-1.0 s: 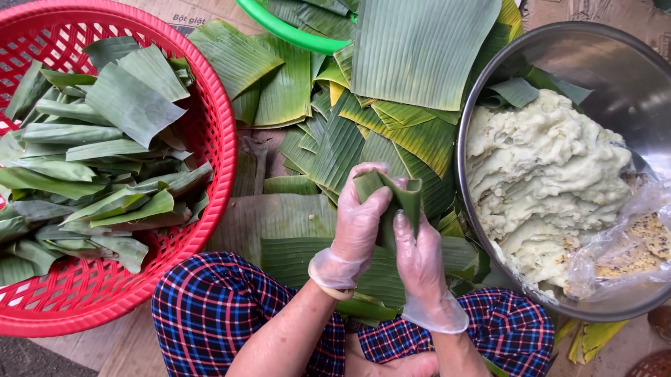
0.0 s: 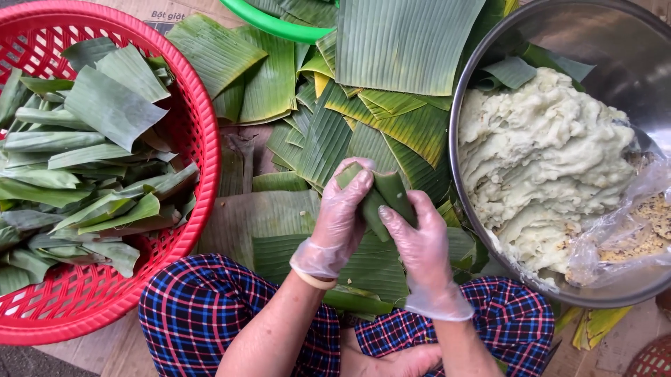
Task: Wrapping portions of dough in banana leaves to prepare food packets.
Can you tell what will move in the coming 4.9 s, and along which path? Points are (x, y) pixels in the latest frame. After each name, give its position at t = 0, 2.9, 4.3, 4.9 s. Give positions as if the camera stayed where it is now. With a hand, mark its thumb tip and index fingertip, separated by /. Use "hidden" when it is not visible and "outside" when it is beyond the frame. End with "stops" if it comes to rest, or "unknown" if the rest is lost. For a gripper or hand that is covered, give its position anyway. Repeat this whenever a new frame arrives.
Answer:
folded banana leaf packet: (380, 199) (137, 158) stops
large banana leaf sheet: hidden hidden (339, 154) (320, 143)
left hand: (369, 173)/(368, 164) (243, 129)/(237, 117) (365, 237)/(385, 201) (354, 204)/(374, 175)
right hand: (375, 211)/(383, 195) (570, 344)/(516, 374) (432, 187)/(451, 163) (449, 185)/(461, 166)

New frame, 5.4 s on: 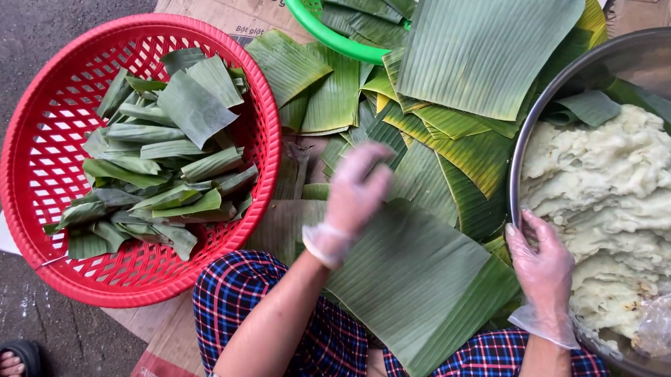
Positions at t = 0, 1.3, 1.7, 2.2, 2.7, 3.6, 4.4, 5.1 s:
square banana leaf piece: hidden (405, 180) (419, 183) (342, 159) (426, 265) (405, 229) (505, 319) (468, 262)
left hand: (387, 181)/(387, 158) (382, 160)/(377, 160) (398, 180)/(399, 176) (324, 133)/(328, 120) (380, 195)/(368, 191) (382, 180)/(375, 179) (422, 230)/(428, 201) (408, 183)/(428, 170)
right hand: (509, 235)/(522, 213) (433, 172)/(444, 123) (460, 156)/(466, 116) (468, 260)/(476, 218) (497, 287)/(495, 264) (435, 209)/(438, 199) (590, 318)/(595, 292) (509, 228)/(507, 213)

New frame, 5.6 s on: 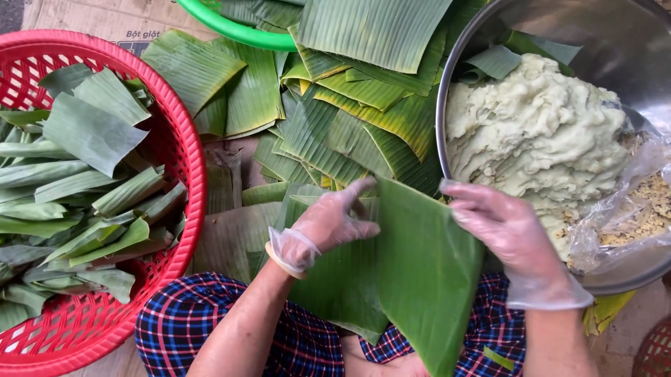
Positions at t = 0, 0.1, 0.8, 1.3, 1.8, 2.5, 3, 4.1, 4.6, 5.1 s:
square banana leaf piece: (428, 267) (443, 264) (322, 128) (315, 136) (313, 150) stops
banana leaf wrapper: hidden hidden (372, 226) (384, 239) (378, 201) (325, 140) (379, 164) (389, 164) stops
narrow banana leaf strip: hidden hidden hidden hidden hidden (403, 363) (392, 344) (392, 344) hidden hidden
pale dough portion: hidden hidden hidden hidden hidden hidden hidden (504, 242) (509, 182) (502, 174)
left hand: (377, 233)/(372, 181) (378, 238)/(378, 188) (337, 153)/(328, 108) (351, 157)/(344, 123) (363, 161)/(344, 143) (301, 149)/(305, 115) (349, 147)/(342, 122) (426, 175)/(457, 160) (519, 160)/(521, 149) (517, 161)/(521, 153)
right hand: (456, 216)/(452, 185) (481, 218)/(482, 186) (380, 165)/(382, 155) (392, 184)/(382, 181) (395, 208)/(404, 168) (410, 314)/(388, 307) (448, 140)/(449, 125) (502, 243)/(495, 230) (512, 192)/(523, 167) (512, 178)/(509, 173)

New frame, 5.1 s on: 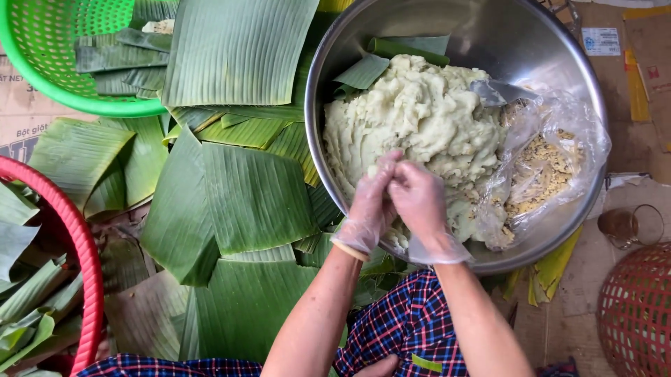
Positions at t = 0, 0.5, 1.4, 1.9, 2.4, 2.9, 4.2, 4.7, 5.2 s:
pale dough portion: (382, 178) (391, 184) (402, 181) (389, 181) (391, 184) (384, 184) (390, 187) (386, 186) (385, 184)
left hand: (390, 162)/(399, 151) (388, 159)/(393, 157) (374, 149)/(405, 149) (383, 168)/(387, 150) (363, 153)/(373, 146) (377, 155)/(379, 153) (387, 166)/(389, 158) (374, 158)/(381, 152) (375, 157)/(378, 150)
right hand: (390, 180)/(385, 176) (545, 172)/(535, 163) (448, 165)/(446, 159) (386, 187)/(389, 175) (398, 191)/(402, 161) (450, 187)/(455, 170) (398, 195)/(391, 192) (403, 177)/(410, 152) (410, 181)/(407, 184)

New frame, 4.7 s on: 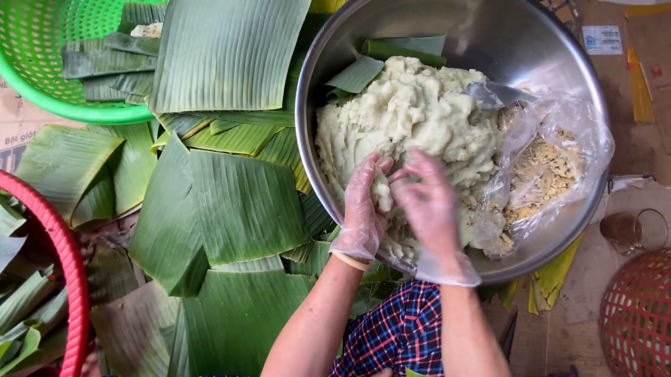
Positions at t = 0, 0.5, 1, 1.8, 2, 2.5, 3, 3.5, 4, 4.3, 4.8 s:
banana leaf wrapper: (250, 206) (250, 206) (250, 206) (250, 206) (250, 206) (250, 206) (248, 194) (212, 207) (221, 213) (212, 210) (202, 210)
pale dough portion: (382, 190) (381, 187) (385, 190) (382, 196) (387, 204) (388, 217) (247, 222) (231, 226) (211, 231) (198, 234) hidden
left hand: (369, 160)/(377, 152) (369, 159)/(373, 151) (383, 178)/(385, 158) (362, 166)/(375, 147) (374, 170)/(385, 148) (303, 192)/(305, 169) (213, 223)/(208, 215) (136, 224)/(174, 185) (164, 218)/(207, 203) (148, 211)/(199, 210) (158, 209)/(181, 198)
right hand: (400, 180)/(407, 153) (408, 182)/(405, 186) (373, 197)/(392, 165) (375, 198)/(383, 164) (390, 182)/(384, 157) (386, 197)/(387, 184) (237, 204)/(238, 194) (196, 237)/(202, 197) (223, 245)/(195, 214) (158, 194)/(208, 148) (189, 244)/(223, 208)

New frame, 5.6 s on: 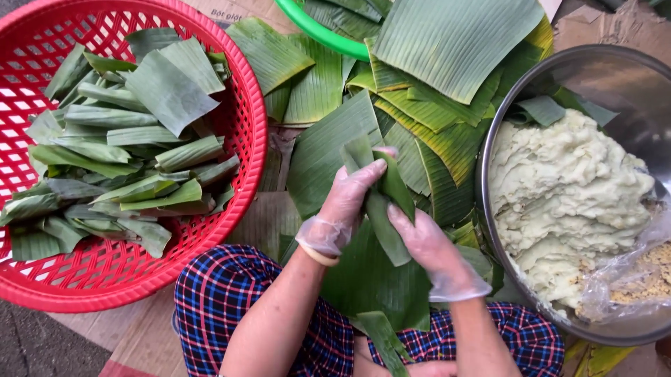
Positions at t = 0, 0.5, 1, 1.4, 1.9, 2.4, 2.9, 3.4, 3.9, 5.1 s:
square banana leaf piece: (328, 152) (328, 152) (328, 152) (328, 152) (469, 212) (493, 224) (433, 215) (397, 173) (403, 171) (404, 168)
banana leaf wrapper: (380, 197) (380, 198) (383, 186) (168, 96) (173, 77) stops
pale dough portion: hidden hidden hidden hidden hidden hidden hidden (492, 261) (483, 218) (399, 175)
left hand: (385, 165)/(385, 158) (381, 171)/(385, 180) (386, 160)/(400, 190) (185, 148)/(216, 126) (340, 156)/(326, 130) (466, 230)/(430, 210) (426, 172)/(417, 157) (369, 146)/(365, 117) (398, 175)/(412, 166) (395, 181)/(397, 158)
right hand: (383, 214)/(381, 229) (374, 223)/(383, 212) (380, 219)/(386, 194) (397, 180)/(406, 151) (511, 146)/(516, 126) (545, 205)/(524, 194) (513, 205)/(506, 192) (498, 271)/(487, 247) (481, 199)/(472, 182) (414, 175)/(410, 165)

